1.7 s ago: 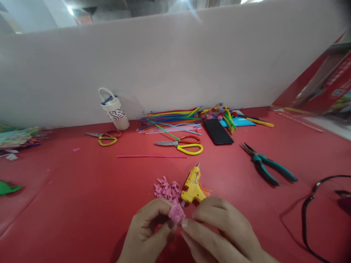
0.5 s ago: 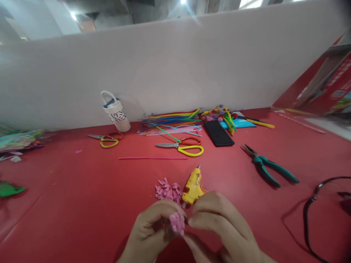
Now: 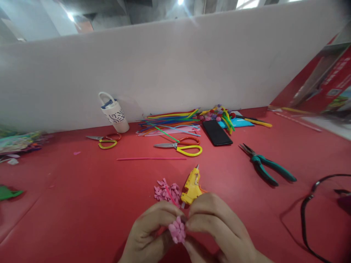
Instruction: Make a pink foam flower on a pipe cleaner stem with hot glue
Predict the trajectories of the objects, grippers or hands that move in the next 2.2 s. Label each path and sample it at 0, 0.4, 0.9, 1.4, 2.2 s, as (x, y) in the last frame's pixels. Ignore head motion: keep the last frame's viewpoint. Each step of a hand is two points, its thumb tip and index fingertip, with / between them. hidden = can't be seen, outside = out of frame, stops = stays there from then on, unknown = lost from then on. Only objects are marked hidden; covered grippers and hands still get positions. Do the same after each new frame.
pink foam flower on pipe cleaner stem: (177, 230) (167, 200) (159, 186) (156, 183) (198, 237)
yellow hot glue gun: (193, 188) (192, 187) (202, 187) (197, 215) (194, 183)
left hand: (180, 231)/(184, 238) (173, 209)/(173, 218) (162, 194)/(162, 201) (158, 190)/(159, 194) (198, 242)/(202, 250)
right hand: (190, 231)/(187, 234) (199, 194)/(204, 201) (206, 192)/(202, 191) (192, 217)/(191, 218) (198, 190)/(184, 205)

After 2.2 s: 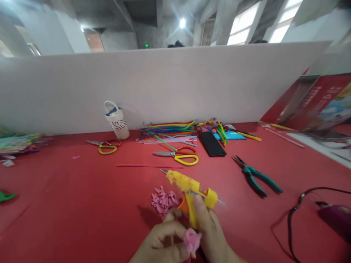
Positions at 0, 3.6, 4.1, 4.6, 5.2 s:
pink foam flower on pipe cleaner stem: (192, 240) (156, 189) (155, 189) (150, 186) (151, 186)
yellow hot glue gun: (190, 190) (184, 207) (185, 208) (181, 211) (188, 193)
left hand: (192, 244)/(196, 254) (155, 199)/(155, 200) (155, 198)/(155, 201) (150, 193)/(148, 198) (153, 195)/(152, 199)
right hand: (193, 196)/(181, 211) (184, 222)/(182, 222) (186, 221)/(184, 225) (185, 218)/(191, 232) (196, 207)/(190, 204)

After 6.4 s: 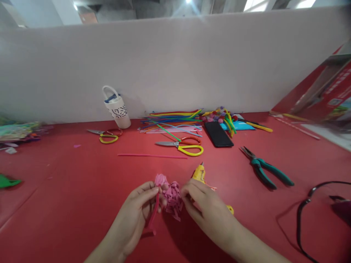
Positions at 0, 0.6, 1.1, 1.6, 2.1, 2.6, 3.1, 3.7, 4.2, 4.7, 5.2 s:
pink foam flower on pipe cleaner stem: (161, 181) (161, 181) (166, 185) (164, 183) (173, 196) (175, 199) (177, 198) (178, 203) stops
small pink foam petal: hidden hidden (176, 195) (180, 194) (178, 204) stops
left hand: (161, 189)/(164, 189) (162, 190)/(164, 192) (167, 194)/(171, 193) (167, 193)/(172, 193) (172, 202)/(178, 208) (172, 206)/(178, 214) (176, 207)/(179, 209) (179, 212)/(182, 215) (176, 211)/(178, 214) stops
right hand: (189, 194)/(183, 202) (173, 202)/(171, 206) (181, 199)/(175, 200) (184, 198)/(179, 199) (186, 198)/(188, 207) (187, 197)/(188, 206) (188, 205)/(184, 200) (190, 210)/(186, 208) (189, 207)/(185, 206) stops

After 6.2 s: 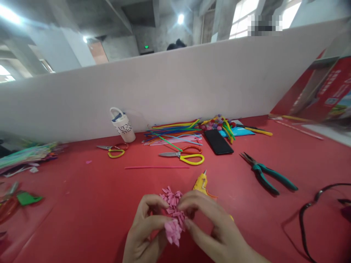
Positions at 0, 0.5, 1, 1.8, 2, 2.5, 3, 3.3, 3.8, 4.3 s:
pink foam flower on pipe cleaner stem: (173, 231) (173, 240) (176, 247) (175, 244) (173, 240) (176, 243) (176, 249) (176, 248) (176, 243) (178, 242)
left hand: (171, 231)/(175, 233) (174, 241)/(171, 216) (183, 262)/(184, 233) (175, 249)/(182, 237) (173, 247)/(181, 234) (180, 249)/(180, 217) (179, 250)/(183, 226) (184, 257)/(182, 229) (183, 254)/(178, 221) (177, 251)/(176, 231)
right hand: (189, 218)/(178, 216) (180, 226)/(168, 230) (176, 236)/(181, 253) (174, 237)/(179, 256) (178, 237)/(173, 244) (186, 242)/(173, 241) (186, 242)/(170, 244) (184, 243)/(170, 242) (186, 239)/(173, 239) (187, 242)/(177, 246)

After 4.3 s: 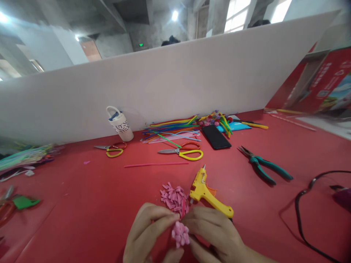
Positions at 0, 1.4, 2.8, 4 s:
pink foam flower on pipe cleaner stem: (180, 234) (178, 235) (163, 196) (162, 191)
left hand: (179, 243)/(178, 223) (186, 247)/(179, 213) (169, 206)/(166, 204) (166, 198)/(164, 199)
right hand: (189, 234)/(179, 238) (188, 232)/(177, 236) (174, 229)/(176, 232) (206, 191)/(205, 188)

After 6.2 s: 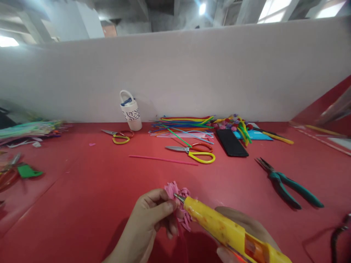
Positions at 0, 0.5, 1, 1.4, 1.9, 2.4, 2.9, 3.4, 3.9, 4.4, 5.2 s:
pink foam flower on pipe cleaner stem: (172, 192) (171, 191) (160, 181) (165, 182) (171, 186) (180, 198) (184, 205) (189, 214) (191, 212) (191, 214) (193, 215)
yellow hot glue gun: hidden hidden (230, 226) (213, 198) (219, 190) stops
small pink foam petal: hidden hidden hidden hidden hidden (189, 214) (198, 213) (195, 221) (196, 217) (195, 218) (198, 219)
left hand: (177, 205)/(176, 208) (177, 204)/(176, 207) (165, 188)/(163, 193) (170, 191)/(168, 198) (174, 193)/(171, 200) (184, 208)/(191, 206) (187, 218)/(188, 224) (189, 226)/(192, 232) (189, 228)/(191, 227) (191, 228)/(191, 232) (191, 225)/(192, 228)

